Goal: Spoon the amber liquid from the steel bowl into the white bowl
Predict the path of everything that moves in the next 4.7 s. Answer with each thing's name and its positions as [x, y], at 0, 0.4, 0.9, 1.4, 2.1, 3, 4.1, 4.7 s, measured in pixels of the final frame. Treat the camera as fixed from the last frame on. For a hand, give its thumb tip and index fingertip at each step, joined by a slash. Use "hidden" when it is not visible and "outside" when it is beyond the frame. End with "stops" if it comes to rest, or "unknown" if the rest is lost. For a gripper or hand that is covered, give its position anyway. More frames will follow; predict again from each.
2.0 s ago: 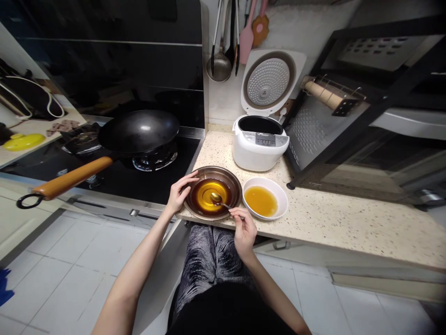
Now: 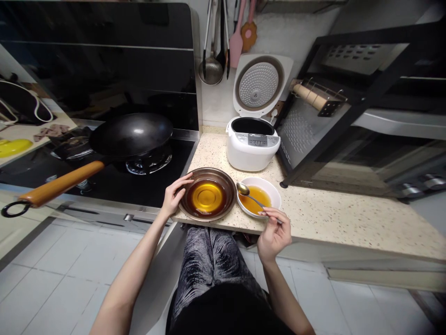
metal spoon: [255, 200] [262, 201] [257, 203] [258, 203] [222, 208] [221, 206] [255, 201] [256, 203]
right hand: [273, 215]/[267, 216] [276, 216]/[270, 216] [262, 221]/[255, 217] [266, 220]/[260, 216] [234, 216]/[227, 218] [233, 217]/[227, 219] [272, 215]/[266, 215] [261, 220]/[253, 217]

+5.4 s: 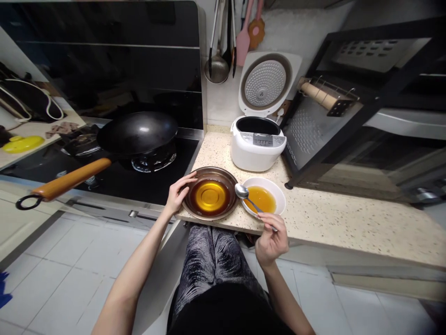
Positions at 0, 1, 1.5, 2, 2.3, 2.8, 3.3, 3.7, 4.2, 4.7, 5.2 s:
metal spoon: [254, 205] [224, 206] [223, 203] [225, 205] [234, 205] [260, 202] [262, 204] [259, 205] [264, 205] [228, 206] [224, 207]
right hand: [268, 223]/[261, 220] [235, 213]/[229, 216] [236, 216]/[229, 219] [239, 216]/[232, 219] [249, 218]/[241, 219] [276, 216]/[269, 216] [270, 222]/[263, 218] [260, 226]/[252, 222] [269, 224]/[264, 220] [240, 217]/[234, 218] [235, 213]/[229, 215]

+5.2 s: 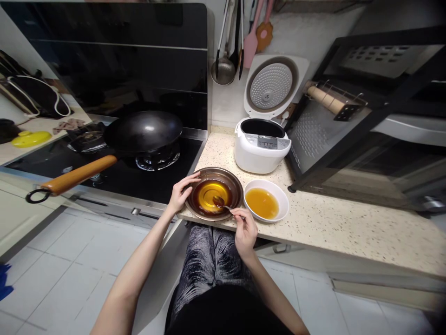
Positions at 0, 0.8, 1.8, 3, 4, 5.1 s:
metal spoon: [227, 207] [226, 204] [240, 207] [262, 205] [231, 207] [227, 205]
right hand: [238, 215]/[232, 216] [238, 218]/[232, 219] [254, 220]/[246, 220] [264, 225]/[254, 220] [244, 217]/[238, 219] [238, 218]/[232, 220]

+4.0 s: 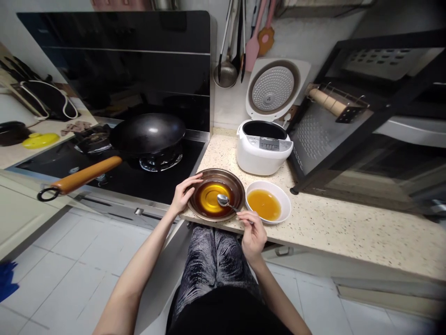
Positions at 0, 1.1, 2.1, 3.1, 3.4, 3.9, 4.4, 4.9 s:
metal spoon: [233, 207] [228, 206] [242, 208] [273, 207] [272, 206] [271, 206] [245, 205] [230, 207]
right hand: [246, 218]/[240, 220] [240, 219]/[233, 221] [256, 223]/[248, 224] [285, 219]/[277, 220] [284, 218]/[277, 218] [276, 224]/[265, 216] [257, 218]/[250, 218] [238, 215]/[233, 217]

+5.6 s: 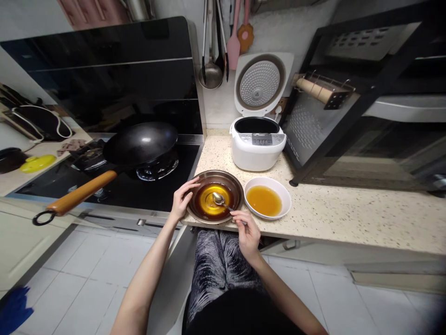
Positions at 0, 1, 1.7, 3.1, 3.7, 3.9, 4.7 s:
metal spoon: [227, 207] [243, 205] [266, 202] [232, 208] [229, 208] [228, 206] [233, 207]
right hand: [238, 219]/[233, 221] [259, 220]/[251, 221] [274, 218]/[267, 215] [243, 217]/[238, 219] [238, 215]/[233, 218] [239, 217]/[234, 219] [245, 221]/[238, 222]

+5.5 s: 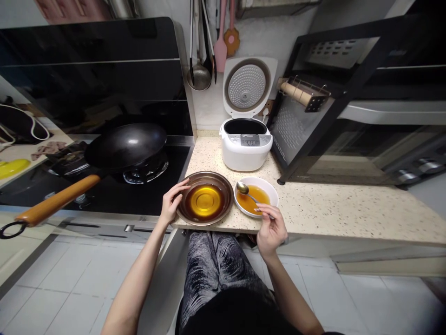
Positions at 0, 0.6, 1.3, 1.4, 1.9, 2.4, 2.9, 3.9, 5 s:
metal spoon: [254, 199] [252, 198] [236, 205] [226, 208] [218, 210] [216, 207] [218, 207] [233, 206] [255, 200]
right hand: [265, 212]/[260, 211] [257, 219]/[245, 211] [250, 216]/[244, 216] [238, 217]/[233, 219] [229, 216]/[223, 218] [227, 217]/[222, 220] [230, 219]/[224, 221] [244, 217]/[238, 219] [259, 221]/[248, 213]

